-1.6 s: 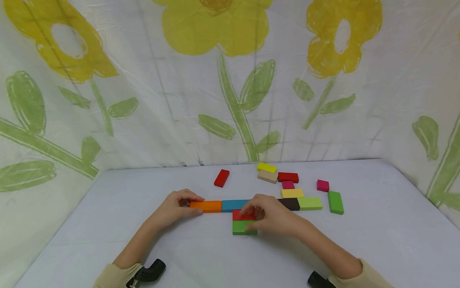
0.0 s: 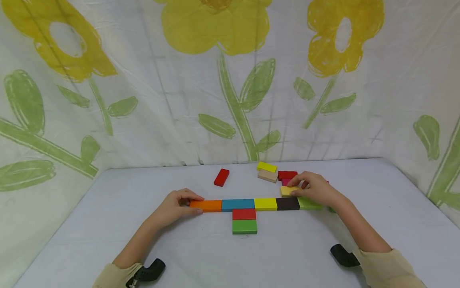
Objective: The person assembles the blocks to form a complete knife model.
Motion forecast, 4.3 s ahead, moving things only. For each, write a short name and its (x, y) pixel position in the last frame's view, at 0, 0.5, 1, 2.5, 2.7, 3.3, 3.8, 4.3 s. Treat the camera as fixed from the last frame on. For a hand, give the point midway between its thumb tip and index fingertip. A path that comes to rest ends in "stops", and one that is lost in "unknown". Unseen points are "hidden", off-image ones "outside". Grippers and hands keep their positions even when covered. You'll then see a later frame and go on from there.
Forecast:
pale yellow block: (291, 191) (292, 190) (293, 189) (250, 224) (248, 230) (245, 238) stops
right hand: (286, 193) (288, 192) (289, 191) (247, 225) (244, 231) (241, 238) stops

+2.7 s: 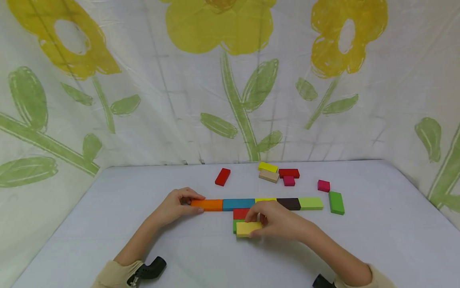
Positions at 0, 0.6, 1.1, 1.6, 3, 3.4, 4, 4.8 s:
pale yellow block: (249, 230) (246, 237) stops
right hand: (245, 231) (242, 238) (242, 241) (241, 240) (323, 187) (330, 196) (330, 194) (331, 191)

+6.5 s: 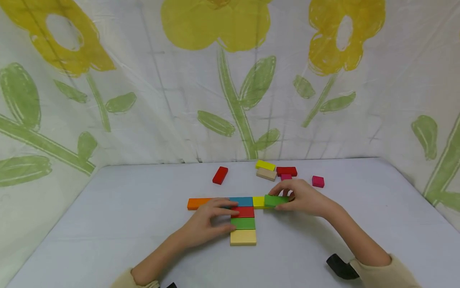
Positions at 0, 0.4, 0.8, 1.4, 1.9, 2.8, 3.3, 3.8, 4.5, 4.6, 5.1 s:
green block: (277, 202) (267, 209) (267, 211) (267, 213) (267, 212) (262, 212) stops
right hand: (269, 203) (260, 210) (257, 212) (257, 214) (258, 213) (249, 195) (226, 179) (215, 178) (221, 179) stops

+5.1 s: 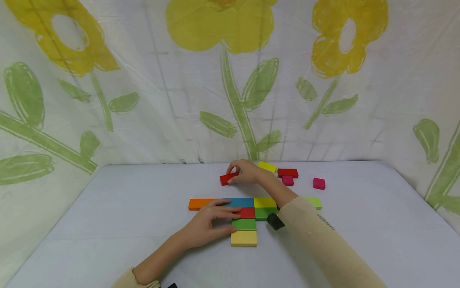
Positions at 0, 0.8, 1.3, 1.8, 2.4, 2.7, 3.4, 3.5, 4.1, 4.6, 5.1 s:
red block: (230, 178) (239, 181) (249, 189) (261, 200) (268, 217) (269, 221) (268, 224) stops
right hand: (225, 179) (234, 182) (245, 191) (255, 202) (263, 219) (263, 223) (261, 227) stops

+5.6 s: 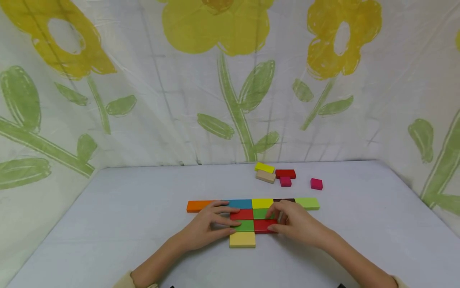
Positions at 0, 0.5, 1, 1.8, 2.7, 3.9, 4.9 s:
bright yellow block: (264, 167) (264, 167) (264, 167) (264, 167) (265, 166) (275, 187) (272, 224)
right hand: (264, 225) (270, 206) (267, 174) (264, 167) (262, 165) (271, 189) (268, 225)

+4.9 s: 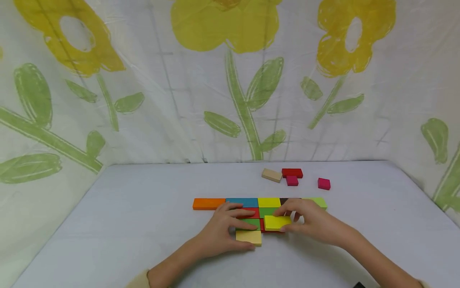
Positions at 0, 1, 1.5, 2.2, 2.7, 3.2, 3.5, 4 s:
bright yellow block: (278, 223) (275, 235) stops
right hand: (274, 225) (271, 237) (270, 240) (270, 239) (271, 234) (278, 220) (284, 203) (291, 179)

